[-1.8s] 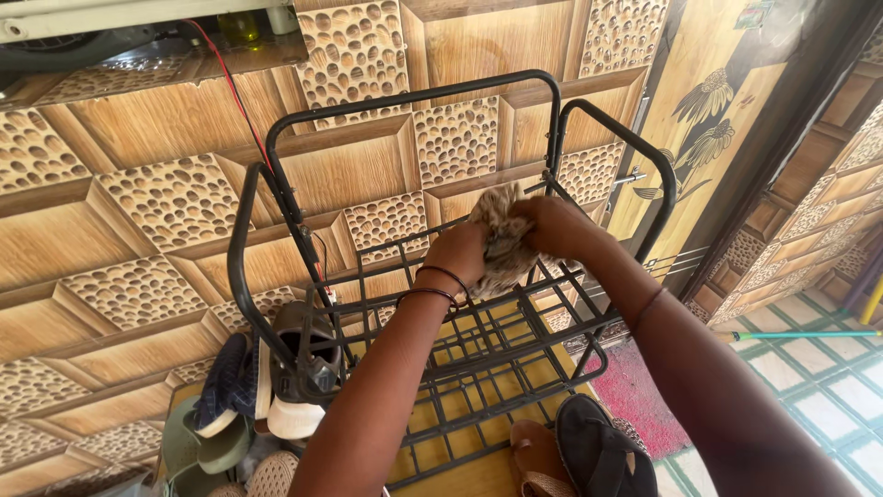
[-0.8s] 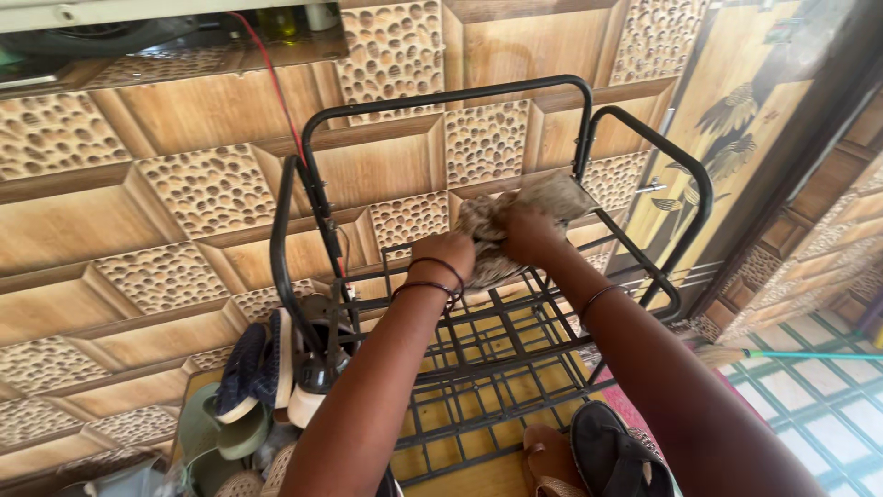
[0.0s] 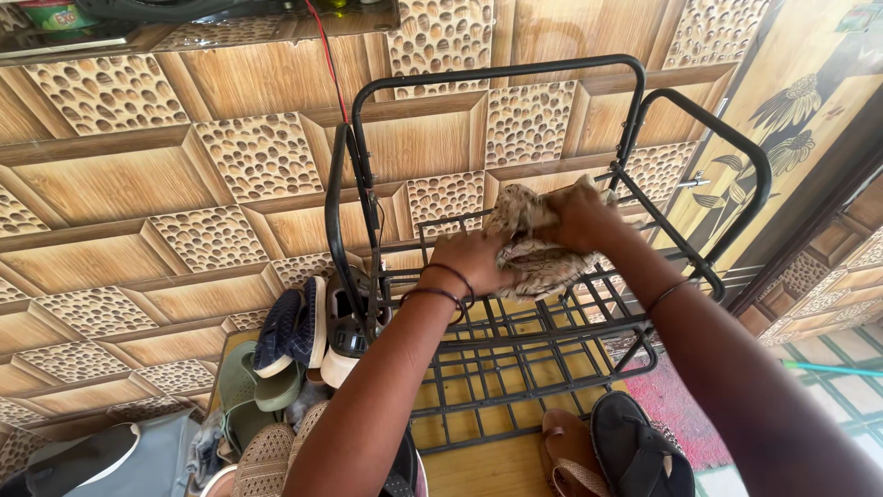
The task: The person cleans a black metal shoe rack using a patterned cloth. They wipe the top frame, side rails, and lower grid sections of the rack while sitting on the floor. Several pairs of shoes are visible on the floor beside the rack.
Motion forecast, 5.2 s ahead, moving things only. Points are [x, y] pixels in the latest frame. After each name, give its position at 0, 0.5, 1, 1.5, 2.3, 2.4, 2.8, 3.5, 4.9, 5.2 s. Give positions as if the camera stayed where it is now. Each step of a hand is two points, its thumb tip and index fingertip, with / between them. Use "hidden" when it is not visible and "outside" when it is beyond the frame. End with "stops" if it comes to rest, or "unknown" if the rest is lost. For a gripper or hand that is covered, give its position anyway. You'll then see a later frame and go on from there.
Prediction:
patterned beige-brown cloth: [535, 240] [496, 252] [510, 263] [601, 288] [547, 295] [526, 294] [479, 306] [391, 313] [378, 161] [393, 158]
left hand: [518, 279]/[505, 240] [448, 262]/[447, 270] [506, 315]/[488, 270] [588, 337]/[575, 303] [511, 326]/[495, 323] [489, 326]/[473, 327] [450, 299]/[444, 303] [361, 317]/[356, 294] [357, 131]/[346, 115] [383, 91]/[367, 64]
right hand: [532, 235]/[544, 201] [499, 255]/[488, 242] [533, 295]/[524, 270] [627, 295]/[627, 258] [535, 323]/[533, 297] [512, 325]/[507, 298] [481, 294]/[477, 275] [398, 334]/[395, 301] [380, 171]/[376, 122] [409, 136]/[401, 110]

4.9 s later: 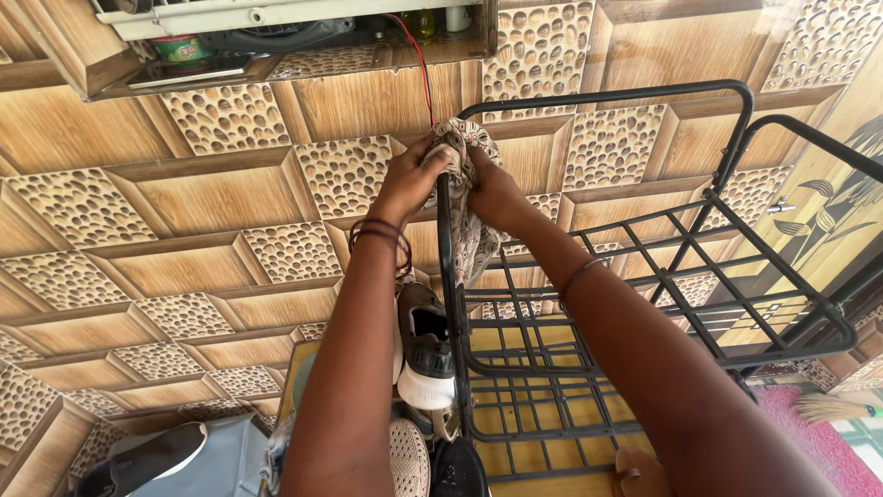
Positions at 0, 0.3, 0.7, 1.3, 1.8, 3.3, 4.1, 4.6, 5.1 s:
patterned beige-brown cloth: [466, 179] [486, 178] [496, 166] [687, 92] [611, 65] [447, 142] [533, 302] [529, 263] [517, 289]
left hand: [450, 151]/[437, 134] [489, 114]/[478, 88] [480, 140]/[475, 140] [560, 143]/[556, 126] [577, 104]/[562, 63] [421, 145]/[412, 141] [510, 280]/[494, 270] [515, 310]/[503, 256] [509, 305]/[516, 270]
right hand: [468, 190]/[467, 142] [500, 156]/[492, 130] [515, 189]/[512, 177] [545, 170]/[543, 166] [620, 114]/[626, 83] [454, 193]/[460, 138] [506, 289]/[502, 276] [555, 251]/[546, 233] [545, 292]/[509, 279]

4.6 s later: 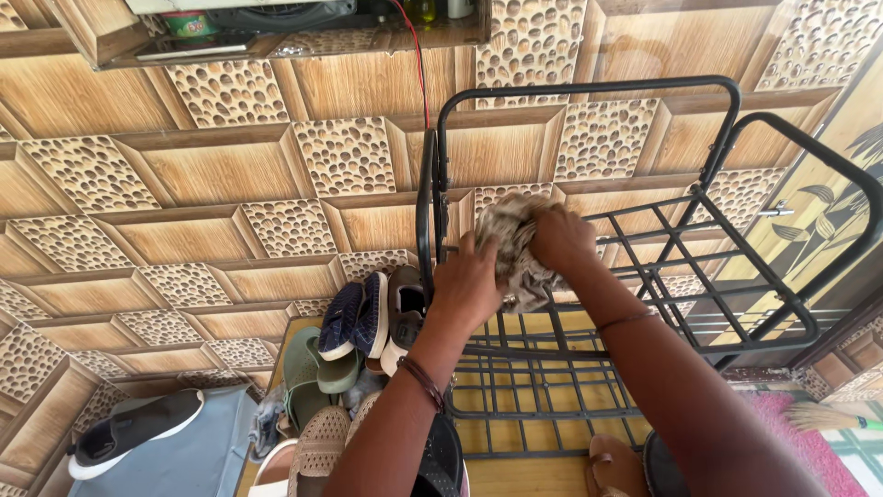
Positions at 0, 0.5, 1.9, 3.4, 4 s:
patterned beige-brown cloth: [516, 248] [500, 272] [480, 361] [453, 374] [485, 358]
left hand: [498, 293]/[490, 241] [491, 287]/[499, 252] [465, 382]/[448, 350] [453, 393]/[443, 370] [484, 416]/[472, 367]
right hand: [543, 238]/[536, 221] [528, 277]/[494, 263] [510, 404]/[506, 399] [480, 388]/[469, 370] [491, 400]/[485, 373]

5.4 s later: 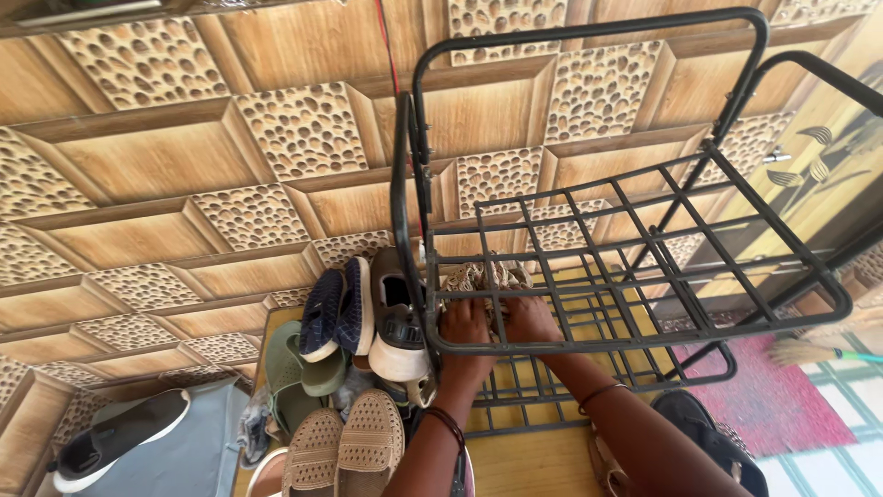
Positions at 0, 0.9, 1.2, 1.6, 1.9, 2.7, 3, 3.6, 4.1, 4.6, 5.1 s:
patterned beige-brown cloth: [486, 287] [500, 288] [498, 284] [475, 283] [485, 281] [523, 286] [569, 281] [592, 265] [643, 266] [672, 272] [708, 333]
left hand: [489, 328]/[476, 294] [490, 318]/[482, 289] [491, 321]/[479, 284] [497, 323]/[479, 281] [489, 324]/[477, 287] [533, 317]/[508, 281] [575, 323]/[566, 277] [584, 306]/[573, 287] [636, 328]/[627, 297] [692, 373]/[653, 304] [680, 381]/[661, 353]
right hand: [499, 315]/[498, 300] [515, 322]/[507, 300] [515, 303]/[515, 278] [492, 319]/[490, 286] [491, 300]/[491, 274] [534, 300]/[528, 267] [590, 287]/[580, 263] [604, 288]/[605, 250] [663, 273]/[663, 245] [685, 315]/[687, 287] [710, 389]/[717, 371]

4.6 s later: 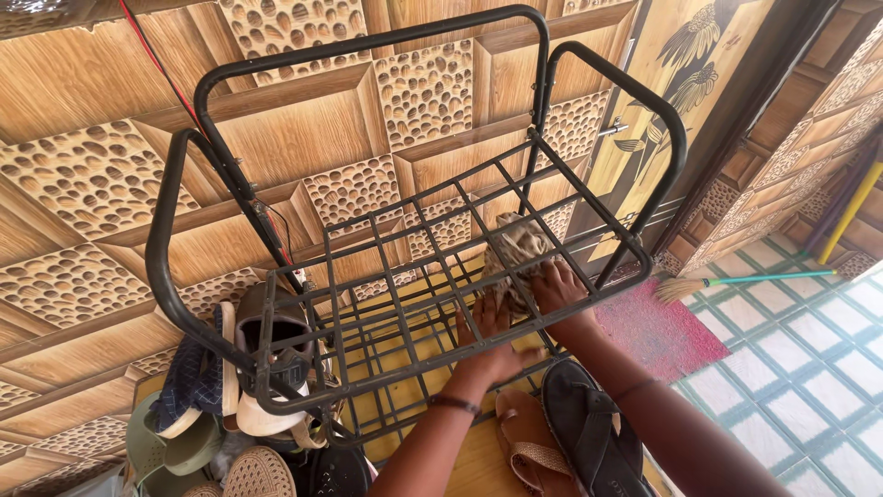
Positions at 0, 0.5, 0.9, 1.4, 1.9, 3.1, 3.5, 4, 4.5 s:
patterned beige-brown cloth: [517, 260] [551, 311] [547, 321] [530, 322] [578, 334] [522, 344] [509, 373] [409, 406] [357, 426]
left hand: [545, 351]/[505, 294] [532, 364]/[513, 341] [528, 360]/[530, 320] [520, 368]/[512, 341] [540, 384]/[513, 328] [494, 373]/[494, 349] [484, 397]/[492, 362] [381, 422]/[392, 392] [344, 465]/[330, 425]
right hand: [538, 296]/[535, 270] [564, 362]/[568, 343] [556, 345]/[567, 300] [544, 345]/[543, 325] [595, 344]/[597, 324] [544, 364]/[543, 339] [513, 407]/[520, 360] [422, 442]/[418, 395] [381, 448]/[363, 407]

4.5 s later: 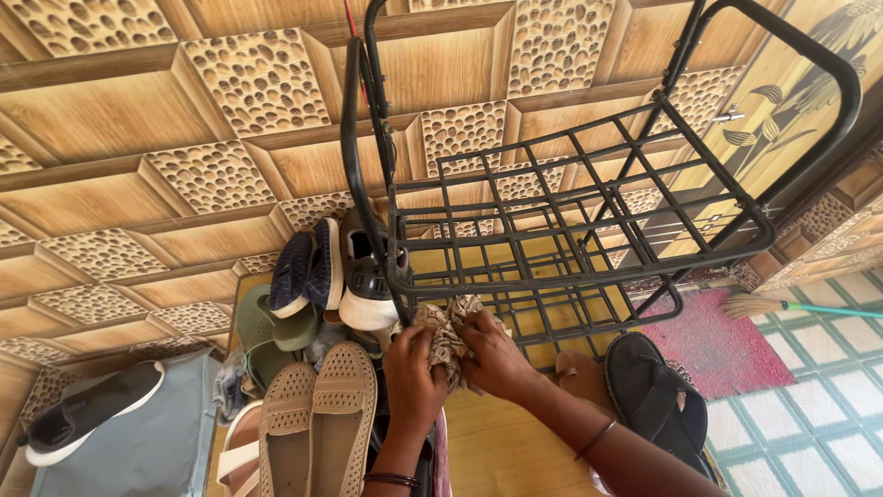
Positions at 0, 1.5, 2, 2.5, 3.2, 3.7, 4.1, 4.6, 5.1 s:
patterned beige-brown cloth: [448, 335] [519, 328] [591, 314] [567, 318] [642, 302] [598, 313] [613, 306] [602, 320] [541, 343]
left hand: [433, 365]/[427, 328] [519, 377]/[518, 337] [559, 342]/[575, 312] [556, 346]/[551, 304] [615, 338]/[623, 302] [577, 329]/[583, 331] [588, 330]/[592, 309] [589, 359]/[587, 332] [521, 379]/[531, 353]
right hand: [466, 359]/[455, 322] [550, 353]/[543, 330] [610, 332]/[621, 298] [577, 348]/[588, 302] [648, 334]/[657, 290] [612, 347]/[608, 299] [622, 335]/[632, 289] [610, 357]/[615, 307] [561, 383]/[550, 332]

